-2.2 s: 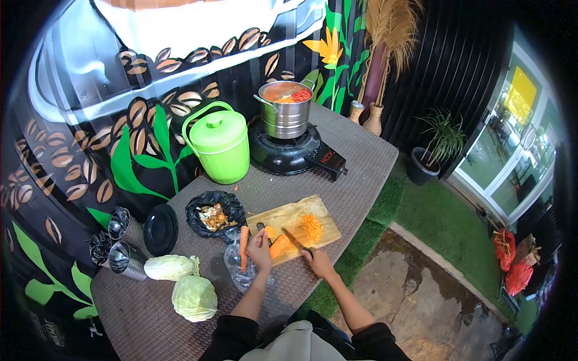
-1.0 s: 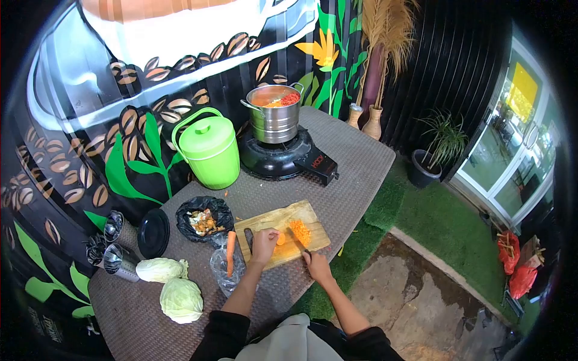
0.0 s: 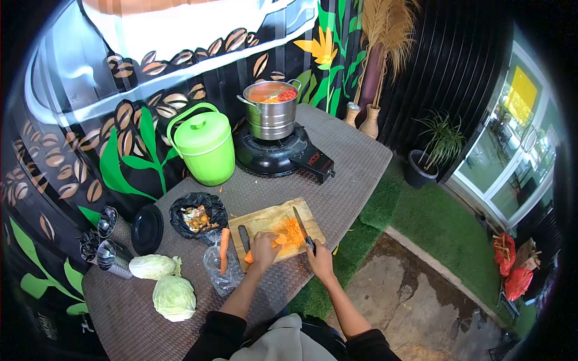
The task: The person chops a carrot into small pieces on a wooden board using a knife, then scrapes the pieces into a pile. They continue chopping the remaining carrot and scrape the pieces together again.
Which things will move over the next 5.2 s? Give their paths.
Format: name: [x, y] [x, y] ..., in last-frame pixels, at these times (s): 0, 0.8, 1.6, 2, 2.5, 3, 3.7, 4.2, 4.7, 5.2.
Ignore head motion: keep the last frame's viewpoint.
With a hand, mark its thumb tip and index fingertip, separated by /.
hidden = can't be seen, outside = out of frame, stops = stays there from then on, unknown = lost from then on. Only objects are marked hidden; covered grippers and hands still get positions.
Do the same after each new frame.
black-handled kitchen knife: [303, 229] [292, 241] [287, 245] [284, 238] stops
right hand: [307, 245]/[312, 245] [293, 255]/[303, 255] [288, 257]/[297, 258] [287, 251]/[296, 249] [284, 255]/[292, 254] [283, 254]/[292, 254] [283, 257]/[291, 256] [284, 255]/[292, 254] [283, 248]/[291, 249] [282, 253]/[290, 253]

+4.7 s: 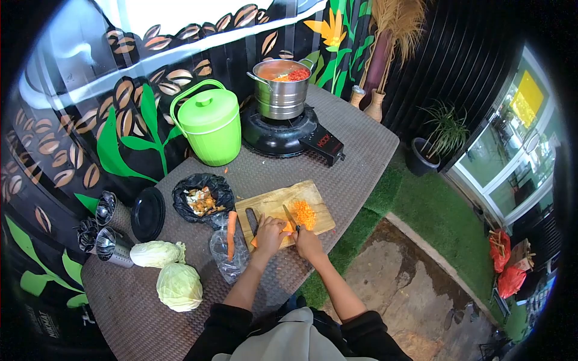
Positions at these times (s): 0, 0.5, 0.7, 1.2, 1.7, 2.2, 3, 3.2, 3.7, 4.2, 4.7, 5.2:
right hand: [294, 232]/[302, 234] [292, 237]/[301, 237] [291, 239]/[300, 241] [291, 237]/[299, 237] [292, 238]/[300, 239] [293, 245]/[300, 245] [296, 239]/[304, 237] [292, 244]/[300, 243] [289, 243]/[298, 242] [291, 245]/[300, 243] [291, 243]/[300, 243] [292, 240]/[300, 239]

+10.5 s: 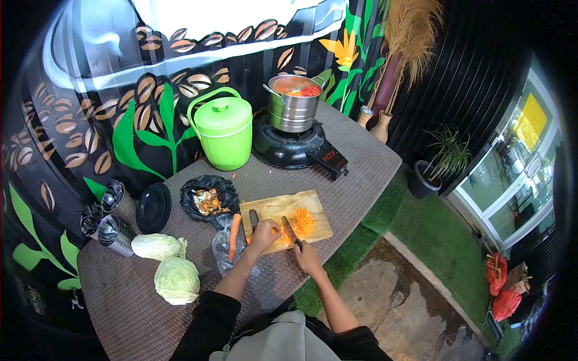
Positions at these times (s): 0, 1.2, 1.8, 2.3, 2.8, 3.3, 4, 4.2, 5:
stack of carrot slices: [278, 233] [280, 230] [280, 232] [277, 232] [283, 232] [287, 232] [290, 232] [290, 229] [288, 234]
left hand: [281, 234]/[278, 230] [282, 232]/[281, 226] [282, 229]/[278, 225] [281, 225]/[280, 224] [281, 225]/[280, 224] [295, 234]/[293, 228] [299, 223]/[298, 218] [301, 236]/[302, 221] [289, 215]/[287, 213]
right hand: [295, 244]/[302, 248] [291, 247]/[297, 251] [294, 245]/[300, 248] [295, 248]/[301, 251] [296, 246]/[304, 247] [299, 248]/[306, 244] [304, 248]/[312, 244] stops

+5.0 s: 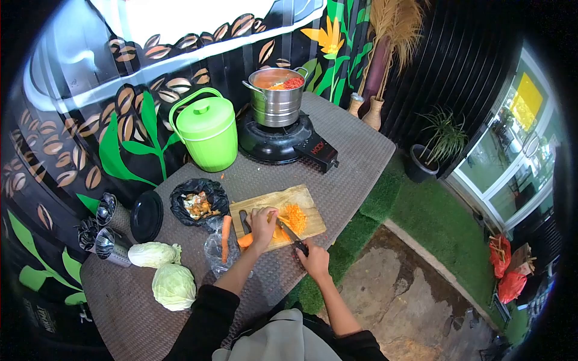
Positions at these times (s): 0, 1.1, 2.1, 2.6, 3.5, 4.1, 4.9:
black-handled kitchen knife: [293, 236] [290, 231] [285, 240] [280, 230] [275, 230] stops
left hand: [278, 214]/[276, 212] [277, 233]/[269, 231] [273, 230]/[267, 231] [273, 227]/[270, 230] [271, 229]/[270, 230] stops
right hand: [298, 250]/[305, 245] [295, 242]/[300, 244] [289, 252]/[295, 252] [282, 243]/[291, 243] [278, 242]/[286, 242] stops

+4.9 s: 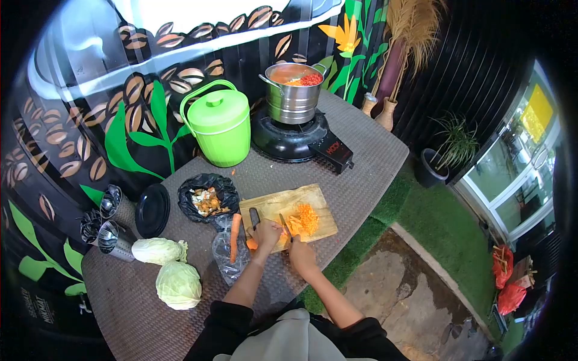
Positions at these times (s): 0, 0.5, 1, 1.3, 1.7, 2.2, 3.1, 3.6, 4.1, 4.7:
black-handled kitchen knife: [286, 229] [287, 221] [289, 228] [288, 224] [288, 226] [286, 226] [287, 225] [286, 229] [289, 220] [305, 234]
right hand: [289, 244]/[297, 244] [292, 232]/[299, 233] [290, 243]/[299, 243] [294, 238]/[302, 238] [293, 242]/[299, 240] [289, 241]/[297, 240] [290, 235]/[298, 236] [288, 244]/[295, 244] [294, 232]/[302, 234] [305, 245]/[312, 244]

